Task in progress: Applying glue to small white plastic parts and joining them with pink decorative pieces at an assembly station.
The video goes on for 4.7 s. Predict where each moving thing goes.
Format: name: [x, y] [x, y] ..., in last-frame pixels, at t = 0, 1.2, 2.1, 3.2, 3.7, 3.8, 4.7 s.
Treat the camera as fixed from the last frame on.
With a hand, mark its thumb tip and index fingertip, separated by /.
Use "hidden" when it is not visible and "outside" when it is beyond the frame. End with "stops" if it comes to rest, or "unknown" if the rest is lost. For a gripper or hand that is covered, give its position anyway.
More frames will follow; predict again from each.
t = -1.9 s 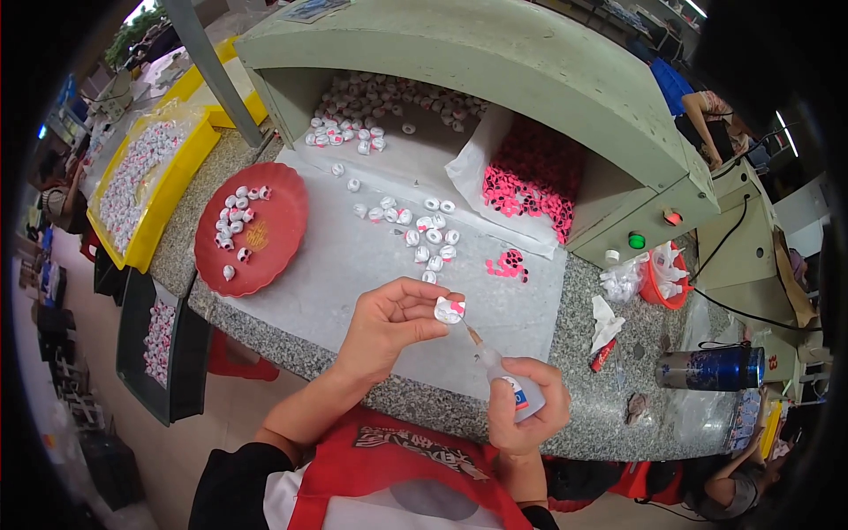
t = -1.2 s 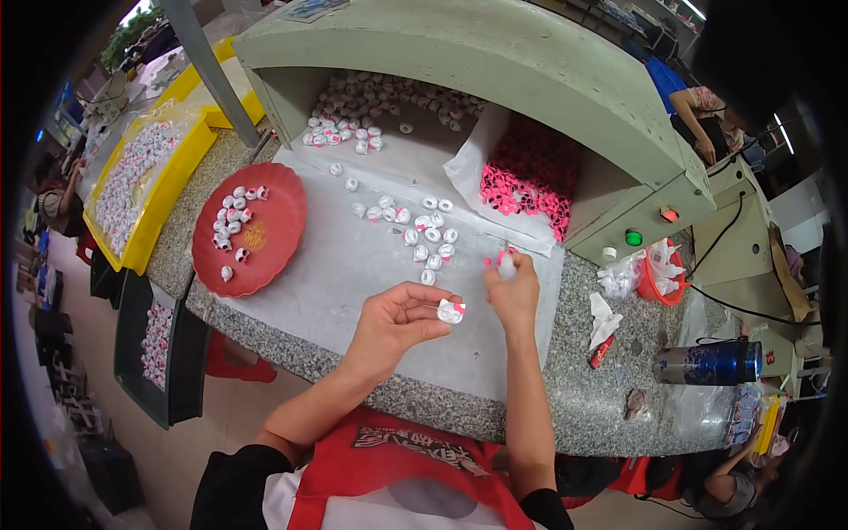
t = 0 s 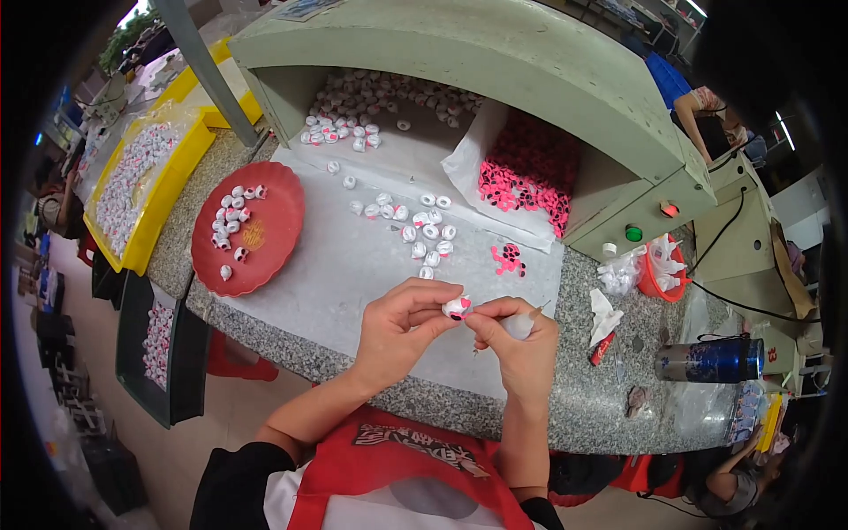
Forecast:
small glue bottle with nozzle: [518, 325] [509, 343] [506, 342] [511, 345] [508, 332] [489, 324] [514, 323]
small white plastic part: [456, 307] [461, 318] [463, 321] [467, 326] [460, 326] [442, 317] hidden
right hand: [471, 320]/[478, 312] [466, 334]/[475, 314] [468, 335]/[478, 323] [464, 340]/[478, 318] [461, 331]/[470, 321] [449, 321]/[455, 315] [489, 304]/[494, 302]

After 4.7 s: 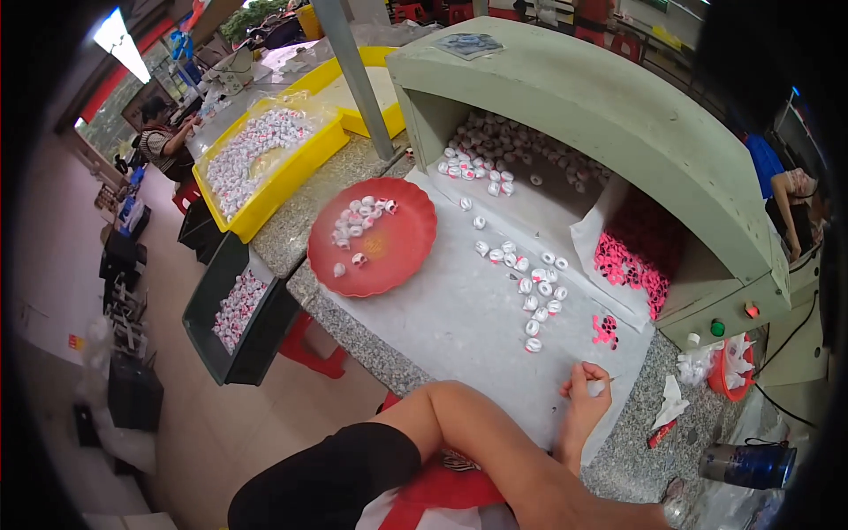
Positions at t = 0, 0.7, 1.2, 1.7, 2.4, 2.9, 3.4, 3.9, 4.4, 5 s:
small glue bottle with nozzle: [595, 387] [579, 376] [588, 372] [599, 373] [605, 386] [635, 418] [606, 443] stops
small white plastic part: [533, 327] [533, 327] [533, 327] [533, 327] [522, 314] [587, 365] stops
right hand: [578, 364]/[582, 364] [574, 361]/[577, 362] [576, 355]/[577, 357] [589, 354]/[588, 357] [587, 369]/[601, 365] [630, 417]/[644, 400] [600, 439]/[615, 421] [593, 435]/[610, 420] [598, 435]/[610, 422] [599, 439]/[617, 424]

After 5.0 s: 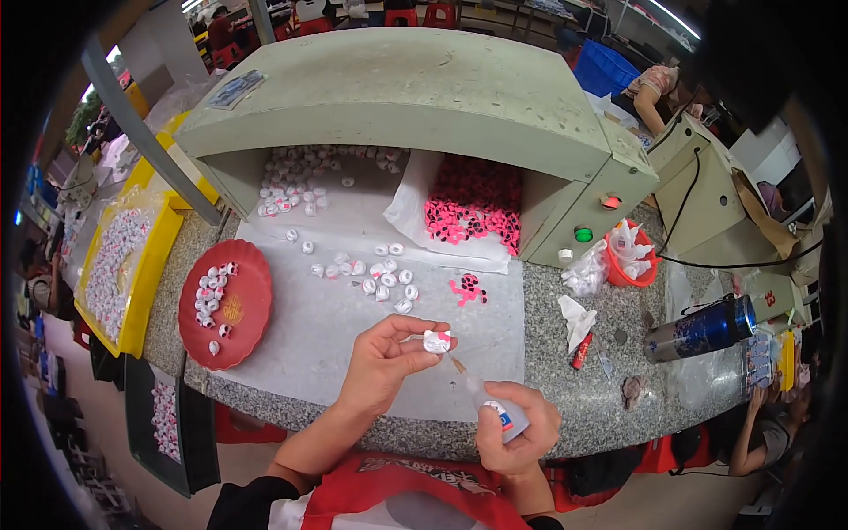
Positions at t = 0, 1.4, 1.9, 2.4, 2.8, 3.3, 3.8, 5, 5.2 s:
small glue bottle with nozzle: [496, 409] [515, 304] [527, 351] [501, 375] [496, 381] [496, 382] [502, 380] [502, 376] [483, 375]
small white plastic part: [437, 342] [444, 349] [443, 340] [450, 345] [449, 352] [451, 358] [454, 362] [452, 373] [430, 370]
pink and black decorative piece: hidden hidden [474, 343] [450, 352] [455, 356] [456, 362] [459, 361] hidden hidden
left hand: [434, 358]/[432, 328] [434, 364]/[436, 334] [440, 356]/[439, 330] [446, 362]/[445, 336] [441, 363]/[447, 333] [441, 368]/[451, 343] [443, 371]/[454, 346] [446, 383]/[448, 364] [427, 380]/[431, 360]
right hand: [485, 406]/[494, 386] [500, 310]/[508, 297] [484, 340]/[487, 332] [460, 359]/[468, 356] [455, 367]/[464, 345] [457, 371]/[463, 352] [463, 372]/[467, 360] [459, 379]/[462, 368] [442, 370]/[444, 366]

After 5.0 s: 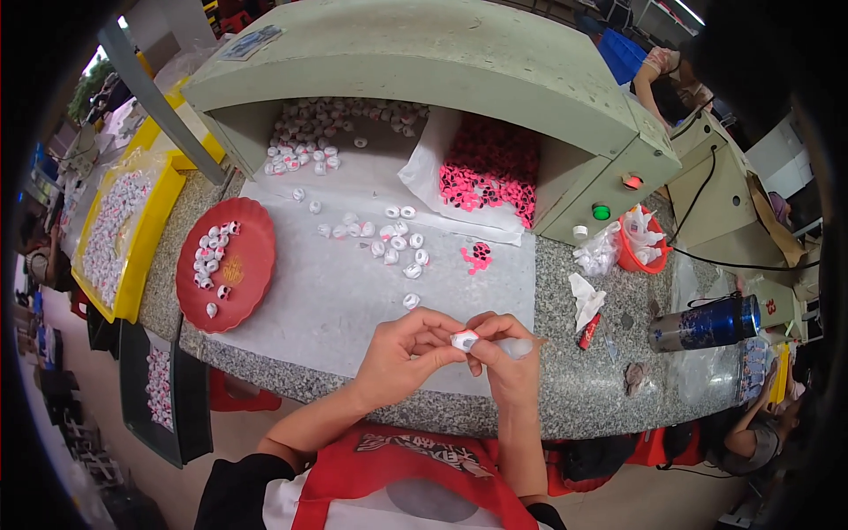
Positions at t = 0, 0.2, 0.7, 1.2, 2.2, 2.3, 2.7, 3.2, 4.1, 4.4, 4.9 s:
small glue bottle with nozzle: [514, 347] [494, 345] [449, 330] [486, 318] [486, 376] [487, 376] [494, 379] [498, 378] [482, 255] [512, 278] [501, 332]
small white plastic part: [464, 341] [443, 337] [223, 241] hidden hidden hidden hidden hidden hidden hidden hidden
small white plastic part: [339, 232] [339, 232] [339, 232] [402, 270] [433, 305] [433, 305] [433, 307] [433, 306] [430, 304] [431, 296] [445, 301]
pink and black decorative piece: hidden hidden hidden hidden hidden hidden hidden hidden hidden [477, 285] [445, 310]
left hand: [456, 352]/[459, 332] [436, 348]/[440, 327] [289, 244]/[283, 226] [400, 284]/[403, 256] [430, 320]/[428, 289] [430, 320]/[429, 289] [430, 321]/[429, 291] [430, 326]/[430, 289] [428, 322]/[428, 290] [430, 315]/[428, 285] [439, 318]/[439, 286]
right hand: [470, 348]/[472, 337] [452, 338]/[453, 334] [414, 323]/[419, 314] [472, 328]/[495, 297] [474, 372]/[487, 350] [473, 372]/[485, 350] [480, 372]/[494, 353] [485, 373]/[498, 353] [478, 262]/[490, 262] [481, 280]/[484, 275] [458, 313]/[465, 308]

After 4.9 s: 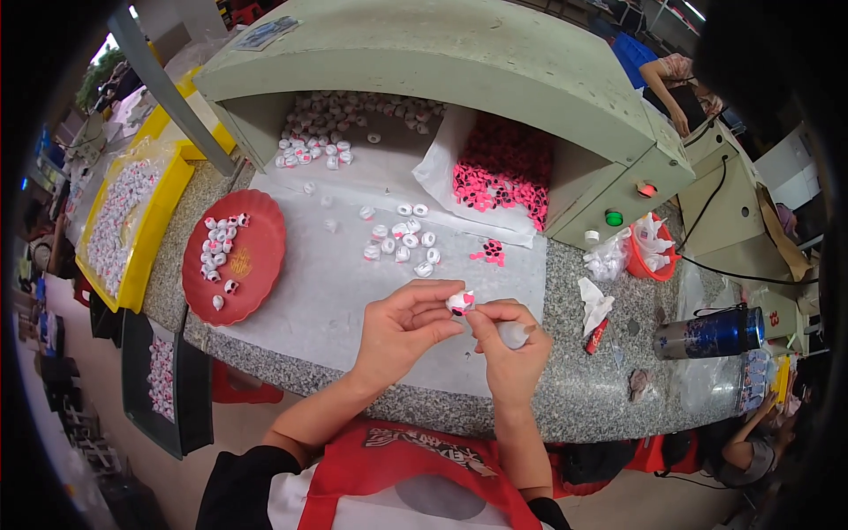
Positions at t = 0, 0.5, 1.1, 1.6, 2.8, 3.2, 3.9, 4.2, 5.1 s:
small glue bottle with nozzle: [513, 335] [511, 346] [503, 346] [510, 343] [509, 320] [507, 381] [501, 382] [503, 381] [514, 336]
small white plastic part: [460, 302] [463, 318] [456, 311] [458, 333] hidden hidden hidden hidden hidden
small white plastic part: [421, 301] [421, 301] [421, 301] [421, 301] [451, 301] [445, 310] [441, 312] [446, 312] [433, 303]
left hand: [452, 319]/[454, 287] [457, 328]/[464, 308] [448, 317]/[454, 294] [453, 345]/[454, 320] [443, 308]/[453, 287] [452, 323]/[437, 294] [445, 326]/[440, 299] [446, 325]/[441, 296] [435, 321]/[430, 290]
right hand: [471, 314]/[478, 309] [470, 330]/[479, 318] [468, 329]/[475, 315] [464, 339]/[473, 324] [499, 328]/[514, 302] [490, 371]/[505, 354] [486, 375]/[496, 357] [488, 373]/[498, 354] [502, 333]/[505, 317]

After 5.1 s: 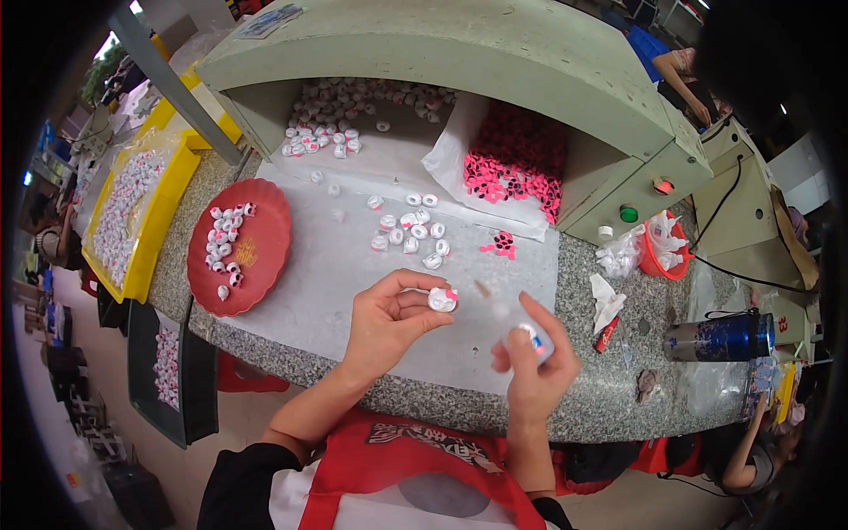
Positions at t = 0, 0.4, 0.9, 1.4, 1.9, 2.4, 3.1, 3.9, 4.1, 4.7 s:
small glue bottle with nozzle: [525, 337] [501, 247] [511, 265] [503, 269] [518, 343] [515, 352] [515, 357] [514, 358] [509, 355] [525, 349]
small white plastic part: [443, 299] [438, 307] [443, 301] [442, 303] [463, 314] [465, 324] [469, 330] [468, 332] [464, 323] [472, 339]
left hand: [444, 318]/[440, 285] [439, 324]/[439, 289] [443, 317]/[442, 285] [441, 320]/[440, 288] [457, 326]/[462, 295] [456, 336]/[467, 308] [459, 336]/[472, 314] [460, 342]/[470, 315] [454, 328]/[464, 304] [457, 350]/[465, 327]
right hand: [513, 333]/[517, 315] [492, 253]/[506, 244] [497, 268]/[507, 256] [499, 274]/[510, 263] [488, 330]/[490, 323] [484, 335]/[495, 325] [474, 344]/[483, 325] [474, 346]/[482, 331] [473, 340]/[480, 322] [474, 350]/[487, 328]

